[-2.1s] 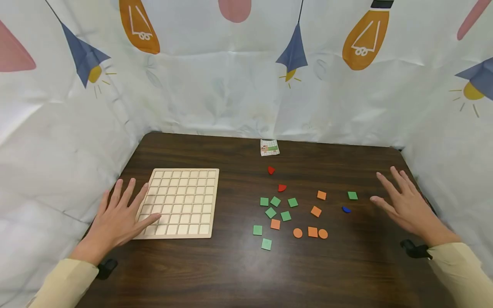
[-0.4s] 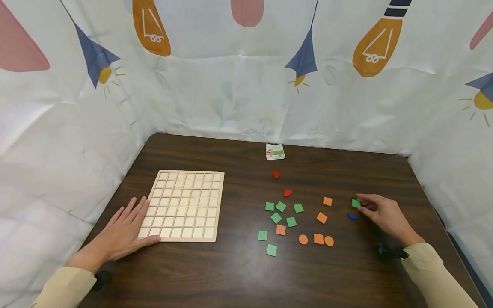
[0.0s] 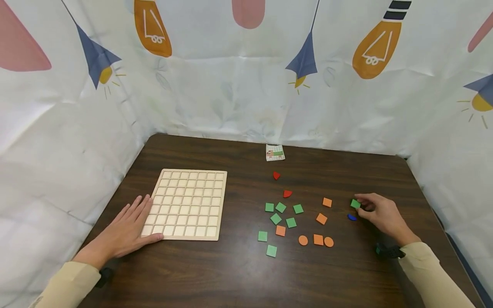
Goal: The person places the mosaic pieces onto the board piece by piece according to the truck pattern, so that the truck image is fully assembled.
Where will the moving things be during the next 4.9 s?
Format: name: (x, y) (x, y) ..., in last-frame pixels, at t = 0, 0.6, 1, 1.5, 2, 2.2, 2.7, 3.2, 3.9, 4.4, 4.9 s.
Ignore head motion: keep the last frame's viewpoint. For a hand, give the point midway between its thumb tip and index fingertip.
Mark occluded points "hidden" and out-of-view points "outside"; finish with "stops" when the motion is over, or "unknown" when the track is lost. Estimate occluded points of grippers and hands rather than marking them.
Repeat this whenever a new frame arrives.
wooden grid board: (187, 203) (196, 201) (200, 200) (210, 198) (216, 199) (217, 199) (222, 200) stops
green square tile: (355, 204) (350, 200) (341, 197) (319, 192) (291, 189) (282, 188) (259, 194) (250, 198) stops
left hand: (146, 217) (156, 215) (161, 213) (172, 210) (179, 212) unknown
right hand: (352, 206) (347, 202) (336, 198) (312, 193) (285, 190) (274, 191) (252, 195) (241, 200) (240, 202) (255, 198) (275, 201)

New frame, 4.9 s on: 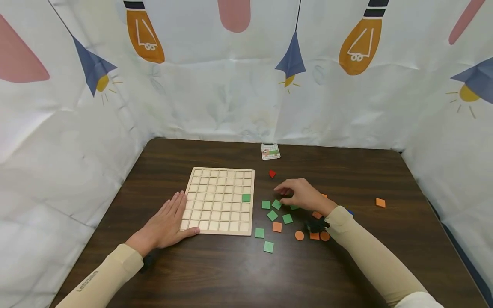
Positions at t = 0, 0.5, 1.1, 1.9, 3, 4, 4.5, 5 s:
green square tile: (294, 207) (294, 207) (294, 205) (285, 198) (258, 199) (247, 205) stops
right hand: (270, 198) (285, 207) (287, 207) (279, 200) (251, 201) (237, 209) stops

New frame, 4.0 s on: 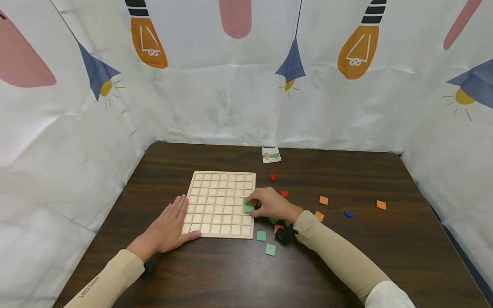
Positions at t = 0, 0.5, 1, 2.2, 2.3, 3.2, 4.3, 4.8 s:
green square tile: (278, 207) (278, 207) (278, 207) (278, 207) (278, 207) (278, 207) (278, 203) (271, 199)
right hand: (239, 212) (238, 212) (238, 212) (266, 207) (268, 208) (270, 210) (270, 206) (263, 201)

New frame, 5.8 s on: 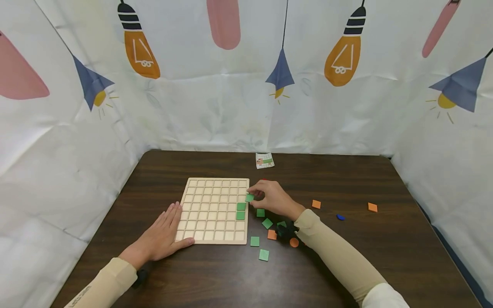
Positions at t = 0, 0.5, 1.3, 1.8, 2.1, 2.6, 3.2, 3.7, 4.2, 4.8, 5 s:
green square tile: (250, 198) (242, 199) (232, 205) stops
right hand: (242, 199) (232, 202) (223, 207) (222, 208) (222, 208) (229, 205) (243, 209) (249, 213) (251, 214) (247, 210) (245, 209)

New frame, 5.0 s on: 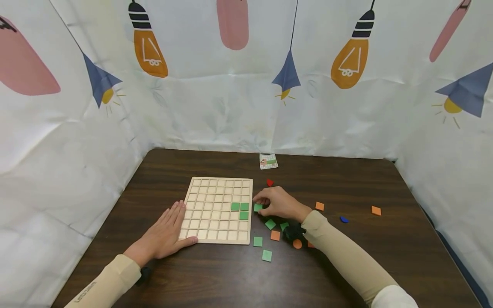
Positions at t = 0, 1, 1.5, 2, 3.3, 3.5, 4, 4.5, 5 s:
green square tile: (258, 207) (242, 207) (235, 210) (234, 214) stops
right hand: (248, 209) (231, 209) (225, 213) (224, 216) (223, 218) (225, 217) (236, 214) (251, 219) (262, 223)

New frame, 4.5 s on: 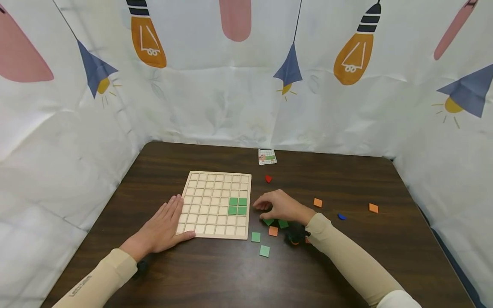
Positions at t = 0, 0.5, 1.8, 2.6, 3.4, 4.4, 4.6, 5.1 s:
green square tile: (268, 221) (268, 221) (266, 218) (256, 208) (240, 202) (226, 202) stops
right hand: (249, 214) (259, 219) (258, 222) (248, 211) (231, 205) (217, 204) stops

